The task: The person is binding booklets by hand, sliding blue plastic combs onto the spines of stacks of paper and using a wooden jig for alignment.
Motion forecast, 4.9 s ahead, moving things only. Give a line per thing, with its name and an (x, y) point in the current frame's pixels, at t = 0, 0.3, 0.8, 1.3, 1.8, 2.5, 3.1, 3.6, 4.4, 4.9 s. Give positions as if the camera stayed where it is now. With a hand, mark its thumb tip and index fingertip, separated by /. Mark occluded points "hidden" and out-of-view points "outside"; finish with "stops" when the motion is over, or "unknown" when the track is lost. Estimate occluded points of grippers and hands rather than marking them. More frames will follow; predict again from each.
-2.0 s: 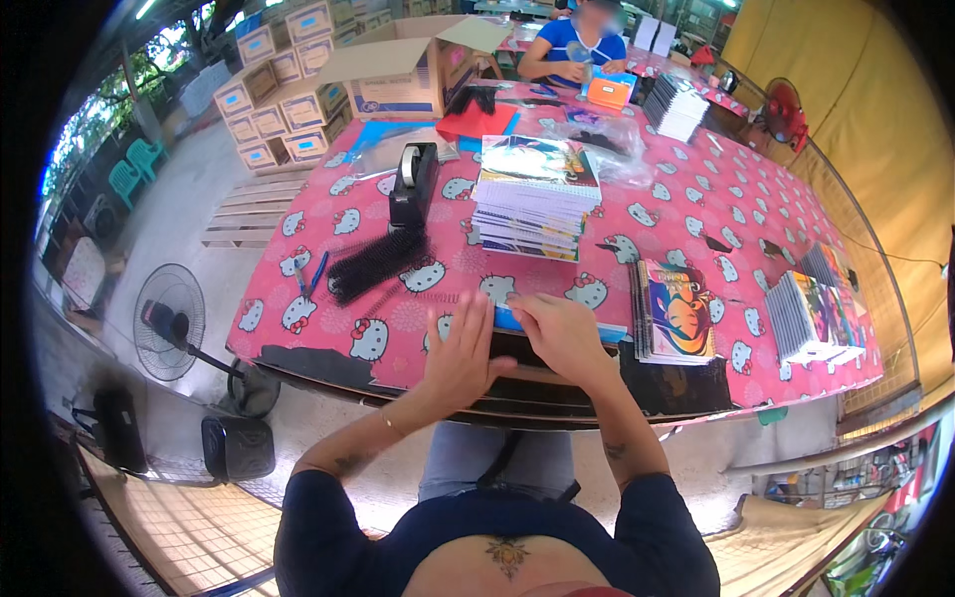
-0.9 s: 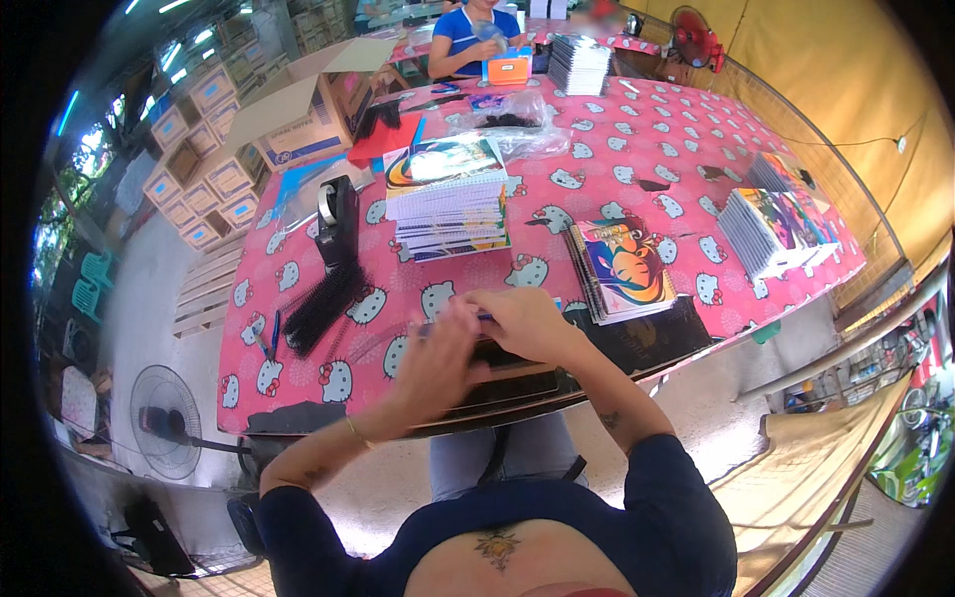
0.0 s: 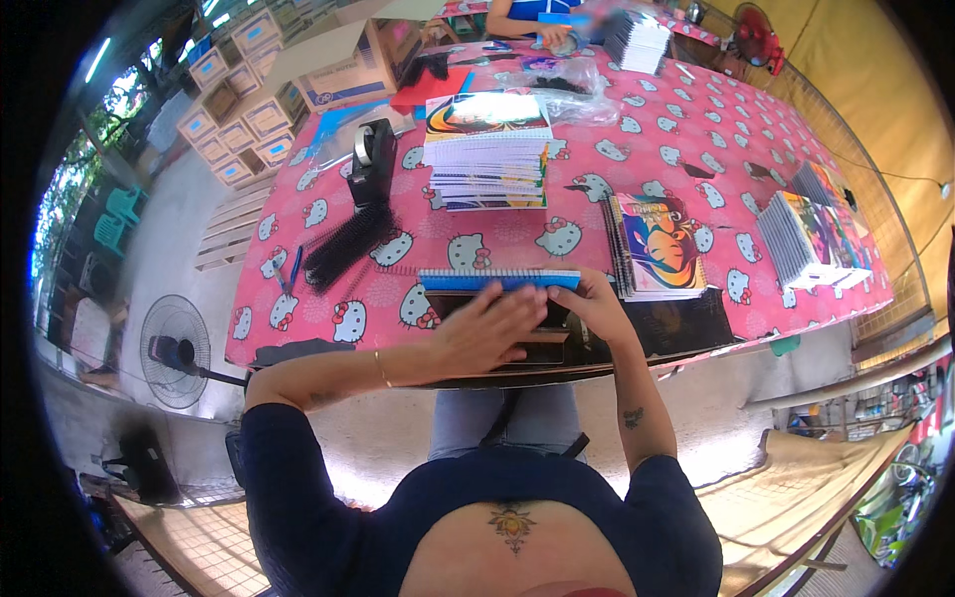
illustrated notebook with blue back cover: (498, 281) (470, 281) (475, 280) (458, 282) (526, 270) (520, 269) (517, 274) (657, 241) stops
illustrated notebook with blue back cover: (486, 115) (486, 115) (486, 115) (486, 115) (486, 115) (486, 115) (486, 115) (486, 115) (513, 105) (568, 257)
black spiral binding coil: (467, 272) (474, 271) (488, 270) (499, 273) (521, 248) (511, 251) (513, 255) (615, 244) stops
left hand: (528, 339)/(541, 283) (532, 338)/(546, 280) (565, 315)/(562, 257) (552, 288)/(548, 272) (506, 246)/(509, 216) (531, 263)/(517, 250) (394, 251)/(408, 240) (363, 251)/(361, 239) (474, 120)/(483, 104) (531, 229)/(549, 208)
right hand: (547, 289)/(540, 278) (548, 290)/(538, 283) (552, 293)/(542, 279) (580, 275)/(578, 271) (569, 257)/(560, 259) (563, 265)/(556, 269) (584, 265)/(577, 263) (630, 296)/(636, 265) (602, 248)/(627, 212) (576, 296)/(580, 281)

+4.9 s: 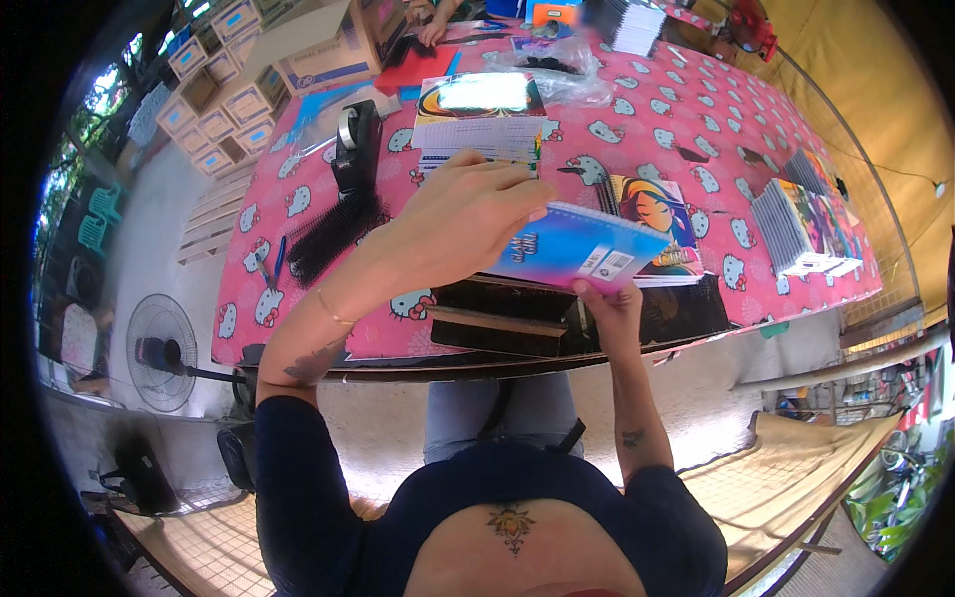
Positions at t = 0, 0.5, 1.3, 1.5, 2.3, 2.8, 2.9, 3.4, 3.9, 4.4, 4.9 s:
illustrated notebook with blue back cover: (567, 246) (483, 275) (548, 266) (546, 269) (476, 267) (498, 269) (505, 272) (488, 275) (495, 281) (463, 277) (460, 276)
black spiral binding coil: (613, 228) (613, 228) (402, 273) (403, 270) (416, 261) (439, 251) (430, 261) (448, 262) (447, 270) (445, 265) (463, 266)
left hand: (534, 219)/(552, 197) (419, 290)/(419, 272) (417, 288)/(414, 264) (427, 278)/(424, 266) (479, 306)/(451, 253) (485, 304)/(468, 244) (490, 307)/(474, 245) (506, 330)/(498, 272) (509, 351)/(519, 296) (522, 345)/(532, 284) (542, 315)/(538, 248)
right hand: (574, 285)/(578, 269) (530, 293)/(553, 248) (457, 270)/(455, 258) (451, 259)/(451, 252) (477, 257)/(472, 248) (520, 272)/(513, 257) (518, 269)/(510, 254) (514, 276)/(506, 248) (536, 287)/(551, 243) (533, 288)/(531, 259) (537, 291)/(531, 285)

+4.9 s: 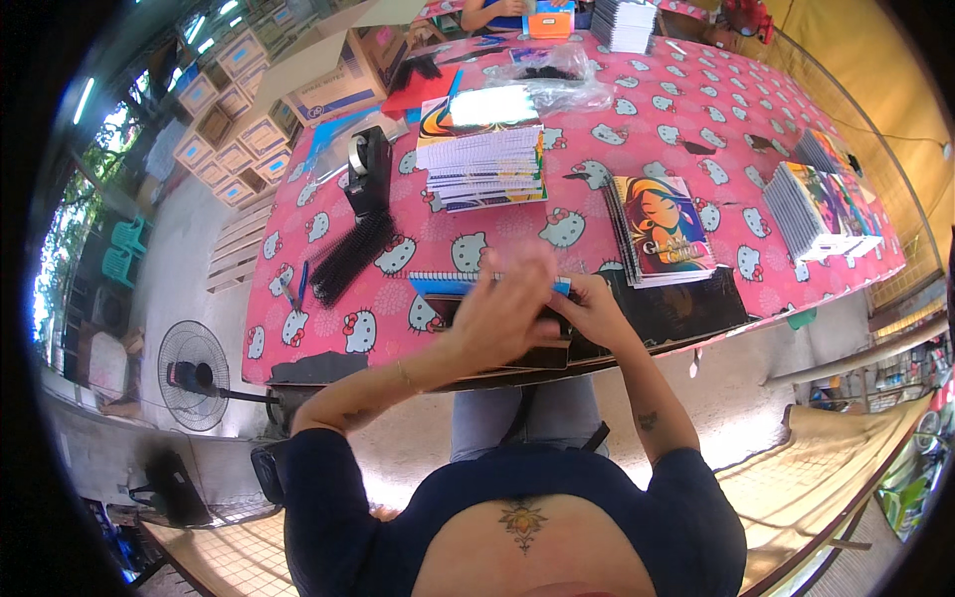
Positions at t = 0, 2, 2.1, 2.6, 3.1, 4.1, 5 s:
illustrated notebook with blue back cover: (470, 285) (663, 224) stops
illustrated notebook with blue back cover: (477, 112) (529, 139) (571, 221) (544, 272) (531, 278) (557, 270) (564, 269)
left hand: (552, 318)/(543, 253) (489, 132)/(496, 105) (516, 186)/(528, 161) (488, 264)/(507, 237) (412, 265)/(400, 246) (437, 263)/(436, 258) (448, 274)/(439, 258)
right hand: (547, 295)/(542, 290) (619, 231)/(654, 178) (603, 269)/(614, 227) (553, 302)/(559, 276) (561, 292)/(576, 256) (464, 278)/(462, 261) (469, 278)/(467, 266)

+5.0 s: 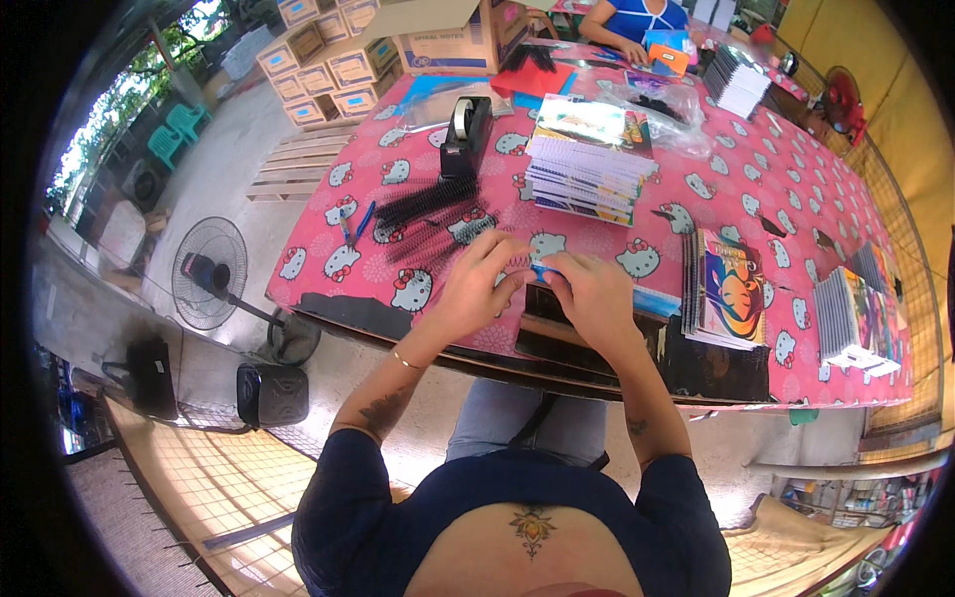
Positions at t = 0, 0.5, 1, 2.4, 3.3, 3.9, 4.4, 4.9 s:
illustrated notebook with blue back cover: (642, 300) (558, 279) (577, 286) (600, 297) (549, 278) (539, 273) (684, 272) (728, 280)
black spiral binding coil: (485, 257) (492, 261) (521, 266) (544, 272) (558, 273) (568, 277) (699, 244) (688, 275)
left hand: (532, 267)/(529, 248) (549, 329)/(532, 272) (549, 351)/(559, 296) (591, 331)/(604, 267) (610, 357)/(627, 296) (621, 309)/(625, 293) (605, 166)/(623, 138) (558, 148)/(569, 131)
right hand: (549, 278)/(551, 265) (568, 276)/(565, 267) (598, 292)/(591, 275) (619, 313)/(618, 297) (616, 315)/(614, 299) (644, 308)/(641, 301) (727, 317)/(732, 293) (708, 332)/(724, 302)

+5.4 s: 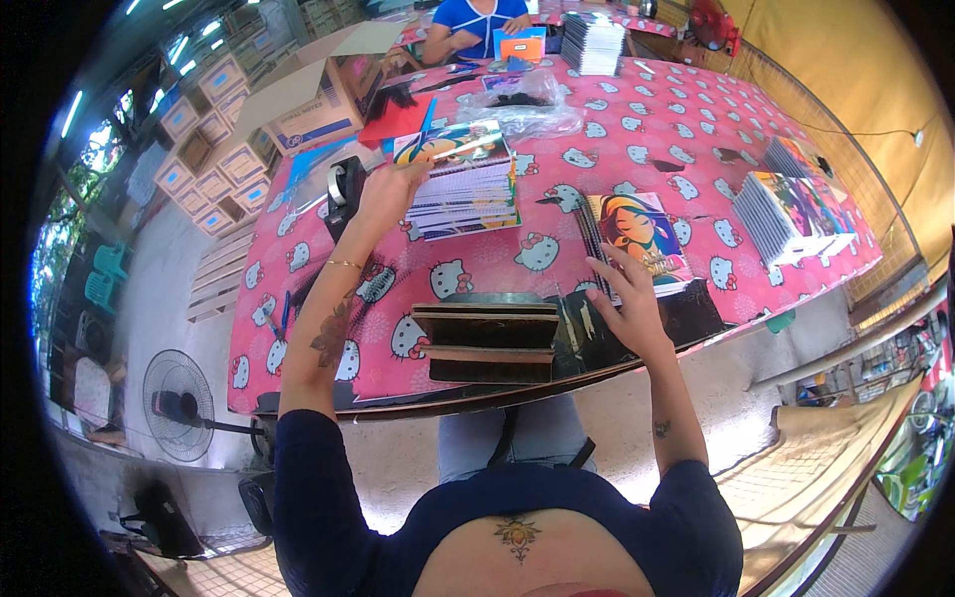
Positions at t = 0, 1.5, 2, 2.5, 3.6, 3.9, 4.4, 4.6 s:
illustrated notebook with blue back cover: (452, 148) (484, 308) (484, 295) (520, 290) (499, 289) (476, 293) (489, 298) (485, 299)
black spiral binding coil: hidden hidden hidden (350, 293) (406, 285) (414, 296) (426, 291) (427, 289)
left hand: (418, 181)/(424, 171) (448, 306)/(450, 275) (362, 287)/(352, 280) (381, 280)/(372, 255) (460, 321)/(420, 274) (460, 352)/(429, 307) (456, 326)/(432, 273) (460, 325)/(438, 267)
right hand: (593, 294)/(594, 261) (536, 323)/(544, 289) (543, 297)/(560, 256) (444, 295)/(444, 285) (460, 297)/(461, 290) (469, 296)/(457, 280) (479, 302)/(468, 288) (476, 305)/(467, 288)

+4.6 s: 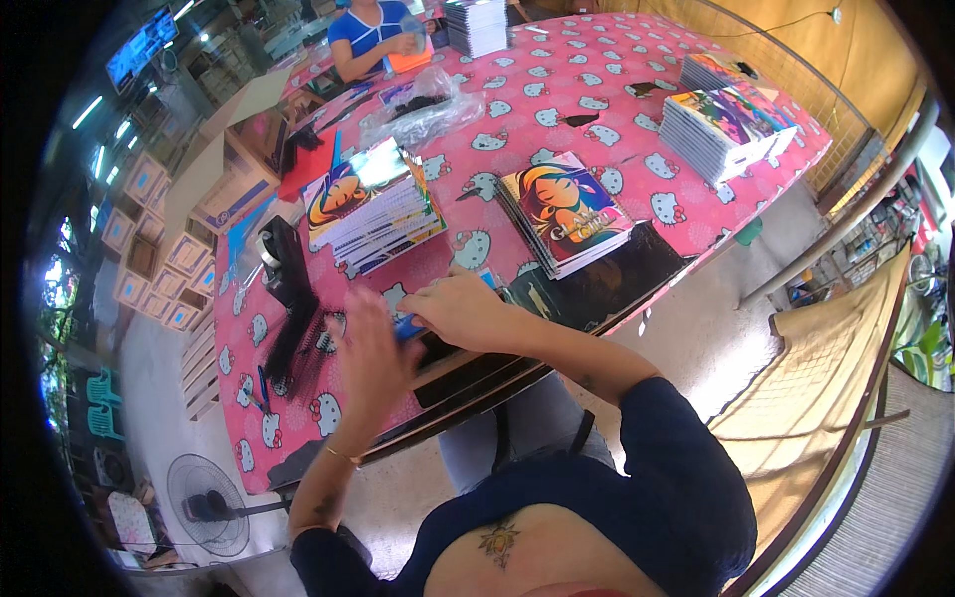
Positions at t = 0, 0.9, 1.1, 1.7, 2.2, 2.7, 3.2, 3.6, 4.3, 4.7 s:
illustrated notebook with blue back cover: (415, 322) (430, 317) (403, 331) (398, 333) (370, 347) (365, 351) (539, 163) (567, 202) (553, 202) (553, 202)
illustrated notebook with blue back cover: (360, 182) (360, 182) (360, 182) (360, 182) (360, 182) (360, 182) (360, 182) (358, 182) (468, 268) (432, 316)
black spiral binding coil: (373, 324) (394, 324) (386, 329) (387, 326) (392, 324) (398, 325) (600, 210) hidden hidden hidden
left hand: (417, 347)/(376, 300) (420, 314)/(374, 268) (456, 361)/(430, 312) (458, 334)/(425, 280) (448, 310)/(437, 285) (434, 321)/(434, 303) (504, 237)/(506, 196) (362, 211)/(355, 195) (409, 272)/(414, 239) (401, 334)/(392, 306)
right hand: (421, 325)/(407, 311) (453, 314)/(450, 289) (457, 315)/(445, 303) (455, 320)/(447, 312) (470, 295)/(461, 286) (455, 299)/(455, 278) (544, 234)/(550, 201) (590, 184)/(590, 159) (491, 287)/(487, 269) (462, 317)/(456, 278)

